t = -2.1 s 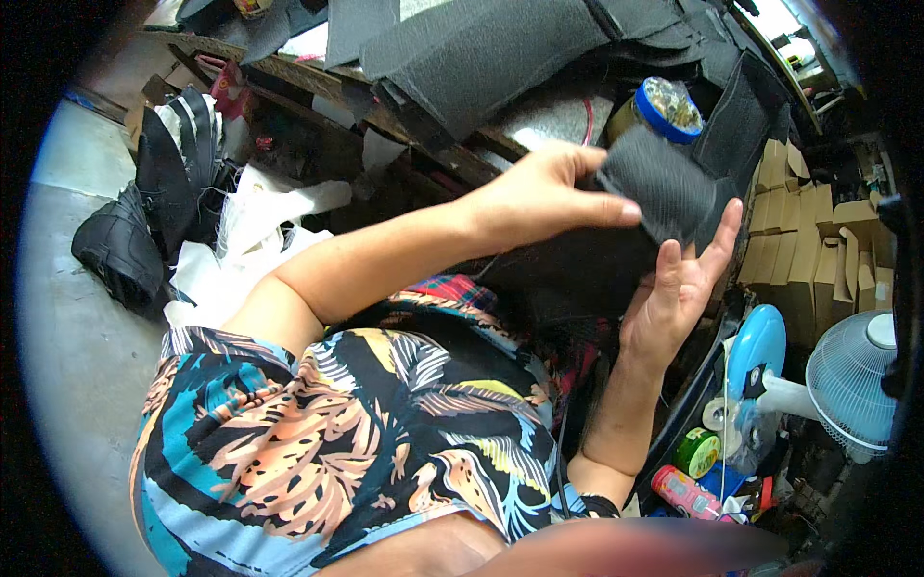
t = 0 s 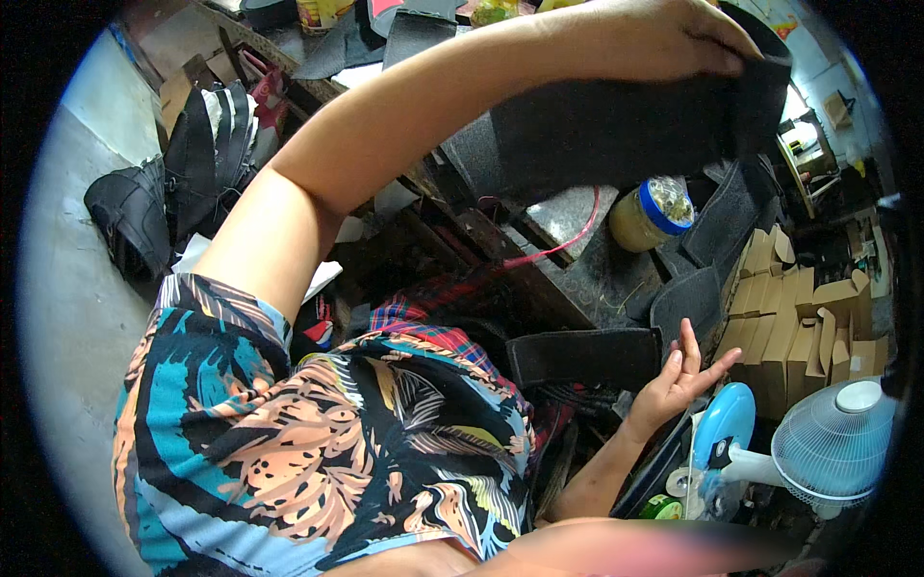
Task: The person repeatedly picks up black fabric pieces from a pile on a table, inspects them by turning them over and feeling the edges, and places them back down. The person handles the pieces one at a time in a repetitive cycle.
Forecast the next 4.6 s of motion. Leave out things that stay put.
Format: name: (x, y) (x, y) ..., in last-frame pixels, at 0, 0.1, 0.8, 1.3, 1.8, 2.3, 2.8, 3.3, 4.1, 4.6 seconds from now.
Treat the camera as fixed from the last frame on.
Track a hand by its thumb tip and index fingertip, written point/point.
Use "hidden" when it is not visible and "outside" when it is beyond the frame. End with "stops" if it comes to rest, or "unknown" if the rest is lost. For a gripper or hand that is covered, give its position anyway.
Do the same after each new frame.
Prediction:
black fabric panel with seam: (657, 123) (600, 120) (546, 139) stops
blue jar lid: (668, 202) (668, 202) (668, 202) (668, 202) (668, 202) (668, 202) (668, 202) (668, 202) (667, 177) (676, 205)
left hand: (748, 69)/(760, 57) (689, 63)/(692, 50) (616, 139)/(632, 98) (617, 156)/(642, 115) (626, 154)/(643, 112) (622, 154)/(634, 114) (618, 152)/(630, 112) (634, 129)/(634, 66) (678, 197)/(670, 156) (686, 219)/(688, 170)
right hand: (682, 351)/(737, 344) (673, 346)/(725, 337) (673, 335)/(707, 310) (679, 332)/(706, 305) (683, 333)/(706, 304) (681, 329)/(704, 302) (680, 332)/(706, 301) (700, 306)/(735, 288) (636, 240)/(664, 205) (663, 254)/(684, 244)

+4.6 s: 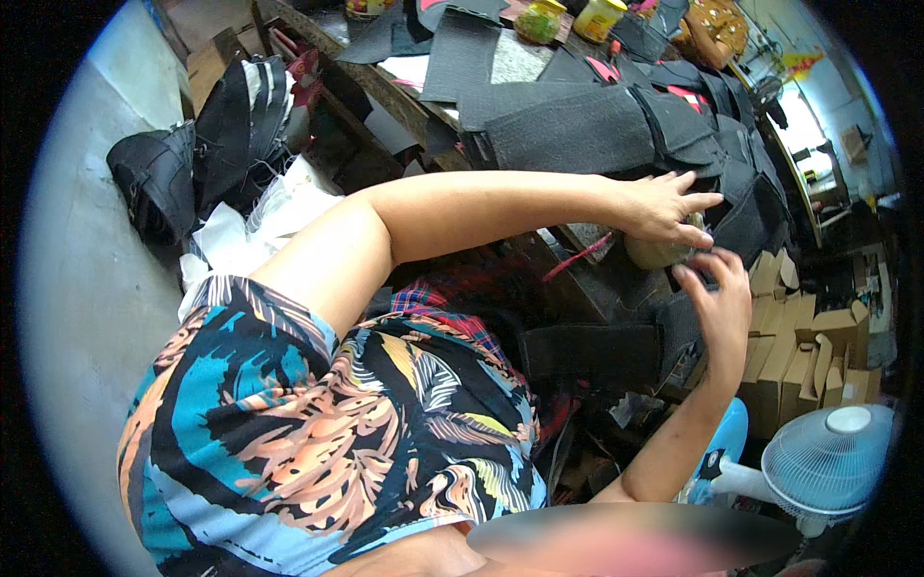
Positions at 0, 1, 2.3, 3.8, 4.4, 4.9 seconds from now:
black fabric panel with seam: (595, 127) (651, 57) (590, 274) (588, 288) (593, 284) (594, 284)
left hand: (703, 242)/(709, 195) (657, 14)/outside (591, 235)/(600, 238) (560, 296)/(590, 265) (570, 288)/(592, 254) (564, 287)/(592, 255)
right hand: (678, 272)/(698, 264) (679, 334)/(707, 300) (649, 290)/(650, 269) (629, 312)/(621, 294) (586, 328)/(619, 300) (597, 320)/(625, 290)

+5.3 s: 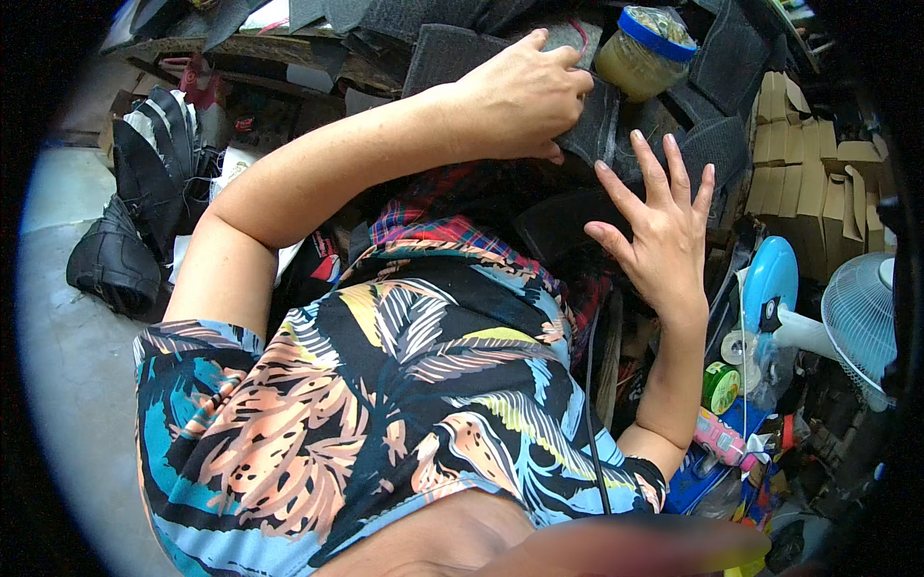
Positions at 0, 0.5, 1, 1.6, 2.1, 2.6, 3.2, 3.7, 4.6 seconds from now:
black fabric panel with seam: (580, 136) (584, 133) (570, 144) (568, 143) (577, 142) (577, 125) (577, 125) (577, 125) (604, 128)
blue jar lid: (658, 32) (658, 32) (658, 32) (658, 32) (658, 32) (659, 31) (658, 14) (671, 54) (667, 38)
left hand: (546, 149)/(567, 102) (545, 151)/(567, 104) (533, 157)/(573, 106) (537, 157)/(572, 108) (536, 153)/(571, 104) (636, 94)/(626, 34) (669, 28)/outside (662, 91)/(681, 21) (620, 61)/(622, 35)
right hand: (586, 225)/(607, 170) (580, 211)/(609, 164) (590, 143)/(612, 113) (583, 136)/(608, 110) (597, 155)/(616, 146) (696, 141)/(712, 105) (621, 92)/(660, 60) (681, 151)/(705, 117) (638, 187)/(806, 114)

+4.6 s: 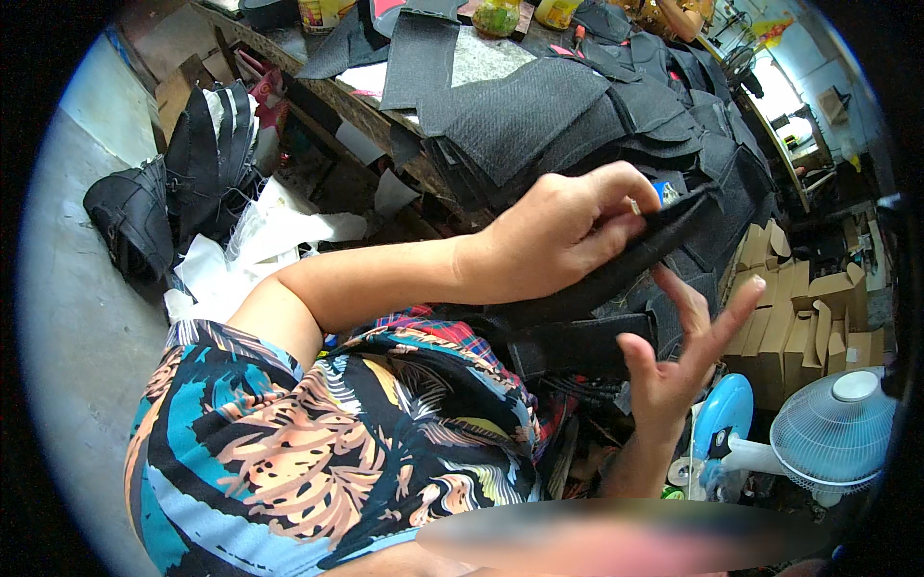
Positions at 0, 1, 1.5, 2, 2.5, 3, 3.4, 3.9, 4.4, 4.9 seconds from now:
black fabric panel with seam: (606, 281) (588, 274) (591, 284) (586, 259) (556, 235) (556, 281) (592, 313) (576, 329) (606, 267) (530, 140)
left hand: (630, 232)/(637, 213) (604, 242)/(619, 239) (609, 252)/(623, 249) (600, 223)/(608, 222) (573, 212)/(585, 199) (593, 253)/(615, 230) (609, 284)/(628, 275) (602, 285)/(626, 272) (610, 249)/(647, 215) (543, 92)/(588, 19)
right hand: (620, 327)/(757, 275) (625, 297)/(676, 228) (626, 284)/(655, 233) (611, 302)/(636, 266) (638, 344)/(660, 274) (630, 357)/(645, 263) (659, 312)/(655, 236) (642, 342)/(649, 242) (638, 370)/(657, 302) (676, 348)/(675, 303)

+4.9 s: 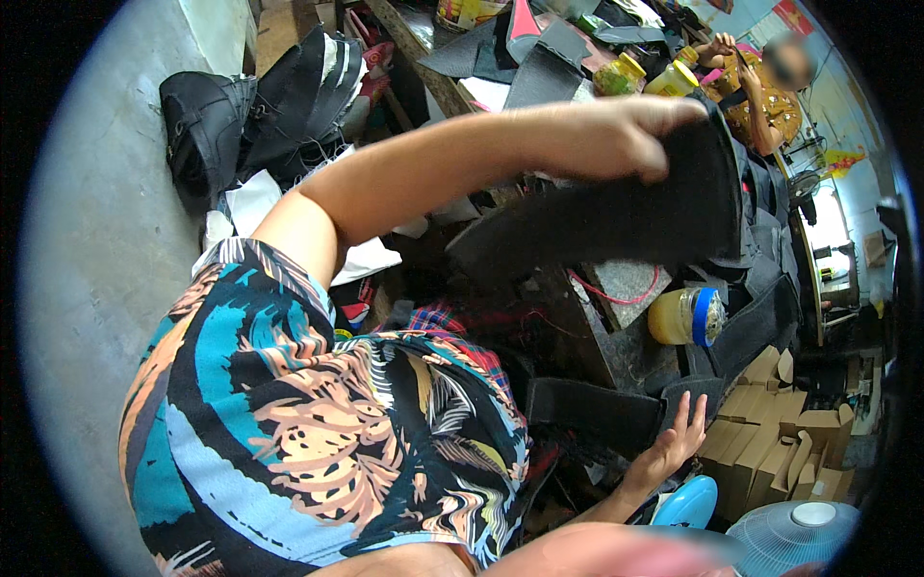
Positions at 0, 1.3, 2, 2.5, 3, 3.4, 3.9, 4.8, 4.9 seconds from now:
black fabric panel with seam: (628, 213) (626, 212) (606, 222) (598, 201) (626, 194) stops
black fabric panel with seam: (621, 411) (621, 411) (621, 411) (621, 411) (621, 411) (621, 411) (621, 411) (641, 426) (645, 423)
left hand: (657, 178)/(710, 126) (677, 201)/(677, 134) (629, 250)/(686, 193) (630, 233)/(679, 176) (643, 344)/(672, 340) (671, 327)/(727, 310) (671, 325)/(735, 305) (632, 425)/(652, 407) (635, 425)/(645, 410)
right hand: (675, 434)/(684, 394) (665, 430)/(693, 403) (665, 428)/(693, 404) (669, 422)/(698, 401) (669, 453)/(696, 448) (644, 460)/(681, 461) (634, 453)/(675, 454) (631, 450)/(682, 463) (629, 448)/(687, 465)

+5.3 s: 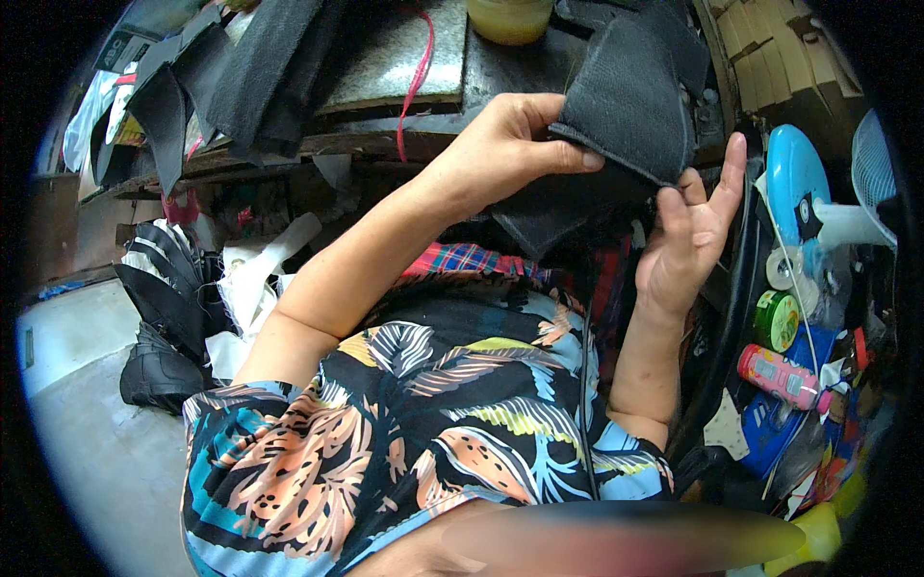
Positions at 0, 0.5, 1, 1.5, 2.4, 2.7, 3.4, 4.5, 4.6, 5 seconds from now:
black fabric panel with seam: (614, 144) (607, 97) (517, 96) (517, 96) (517, 96) (517, 96) (557, 102) (547, 145) (549, 148) (547, 129)
left hand: (590, 173)/(607, 143) (532, 114)/(550, 35) (555, 7)/outside outside outside outside (547, 140)/(548, 97) (586, 110)/(605, 77) (586, 111)/(604, 81) (552, 85)/(578, 56)
right hand: (661, 189)/(730, 135) (708, 102)/(782, 77) (644, 48)/outside (536, 12)/outside (533, 12)/outside (646, 42)/(652, 25) (600, 101)/(615, 24) (602, 88)/(604, 30) (597, 94)/(603, 30) (601, 124)/(615, 86)

